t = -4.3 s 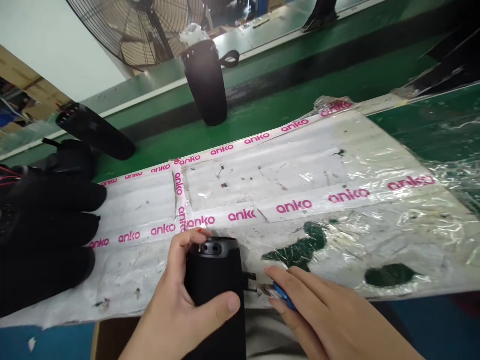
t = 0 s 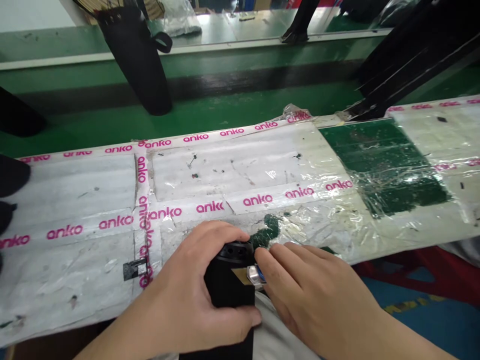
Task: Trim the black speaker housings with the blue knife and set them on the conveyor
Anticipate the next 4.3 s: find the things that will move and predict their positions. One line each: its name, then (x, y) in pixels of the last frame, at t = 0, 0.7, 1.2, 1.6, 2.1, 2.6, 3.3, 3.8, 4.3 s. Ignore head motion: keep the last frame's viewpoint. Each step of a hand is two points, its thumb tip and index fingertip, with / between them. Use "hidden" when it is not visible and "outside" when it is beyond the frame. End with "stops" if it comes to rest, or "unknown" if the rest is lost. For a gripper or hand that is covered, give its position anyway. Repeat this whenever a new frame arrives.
black speaker housing: (229, 293) (236, 293) (241, 291) (240, 291) (236, 308) (240, 309) (247, 306) (268, 318) (258, 310)
blue utility knife: (260, 276) (262, 275) (261, 273) (260, 267) (337, 275) (279, 277) (277, 277) (303, 286) (316, 299)
left hand: (232, 300)/(249, 242) (239, 298)/(254, 246) (243, 295)/(260, 249) (244, 286)/(258, 253) (251, 286)/(258, 247) (267, 316)/(254, 243) (263, 311)/(249, 261) (280, 309)/(270, 288) (266, 289)/(260, 272)
right hand: (275, 267)/(255, 257) (282, 270)/(258, 260) (291, 283)/(265, 263) (289, 289)/(273, 279) (313, 269)/(308, 280) (292, 271)/(273, 264) (301, 284)/(290, 292) (332, 301)/(320, 310) (343, 292)/(323, 290)

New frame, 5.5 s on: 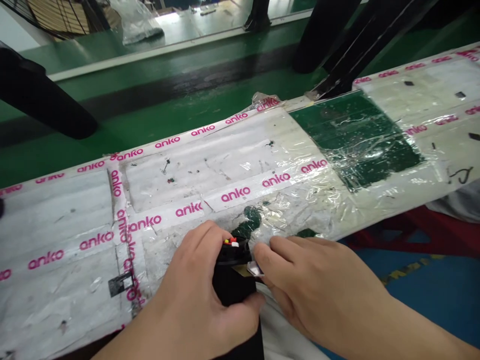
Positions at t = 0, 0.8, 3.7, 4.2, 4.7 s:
black speaker housing: (236, 295) (245, 292) (241, 286) stops
blue utility knife: (257, 269) (265, 264) (277, 256) (279, 254) (282, 257)
left hand: (239, 287)/(232, 272) (248, 276)/(240, 268) unknown
right hand: (280, 268)/(263, 268) (269, 255)/(263, 259) (237, 310)/(246, 252) (237, 308)/(244, 250) (257, 266)/(245, 239)

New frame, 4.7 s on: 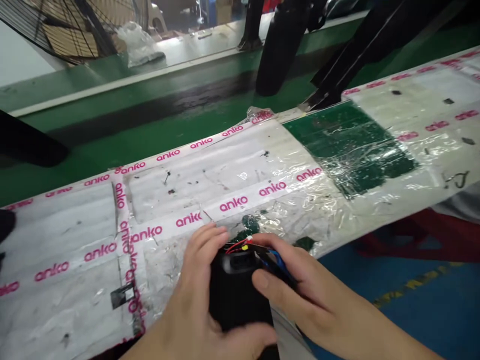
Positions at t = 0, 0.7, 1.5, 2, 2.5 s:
black speaker housing: (239, 298) (225, 307) (202, 311) (171, 315) (128, 343)
blue utility knife: (276, 266) (258, 280) (232, 297) (217, 307) (161, 355)
left hand: (258, 327)/(226, 244) (236, 323)/(220, 246) (181, 301)/(171, 240) (161, 348)/(132, 263) (80, 342)/(90, 281)
right hand: (252, 275)/(241, 249) (265, 277)/(251, 268) unknown

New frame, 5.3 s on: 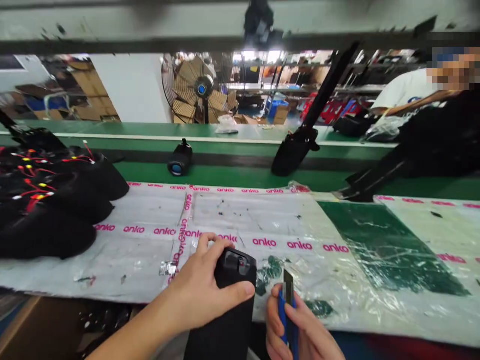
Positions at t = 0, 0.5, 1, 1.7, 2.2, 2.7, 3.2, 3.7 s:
black speaker housing: (227, 305) (234, 314) (254, 315) (241, 321) (224, 317) (228, 302) (232, 303) (229, 305)
blue utility knife: (288, 312) (275, 321) (298, 322) (281, 333) (261, 307) (254, 300) (249, 306) (255, 304)
left hand: (246, 283)/(234, 250) (232, 301)/(238, 261) (270, 301)/(246, 262) (253, 295)/(229, 274) (233, 310)/(224, 280) (229, 305)/(224, 278) (232, 305)/(227, 280) (235, 306)/(225, 280)
right hand: (283, 301)/(265, 297) (256, 294)/(261, 292) (261, 328)/(284, 298) (273, 346)/(265, 309) (274, 310)/(255, 290) (273, 303)/(250, 282) (272, 330)/(252, 297) (275, 315)/(253, 297)

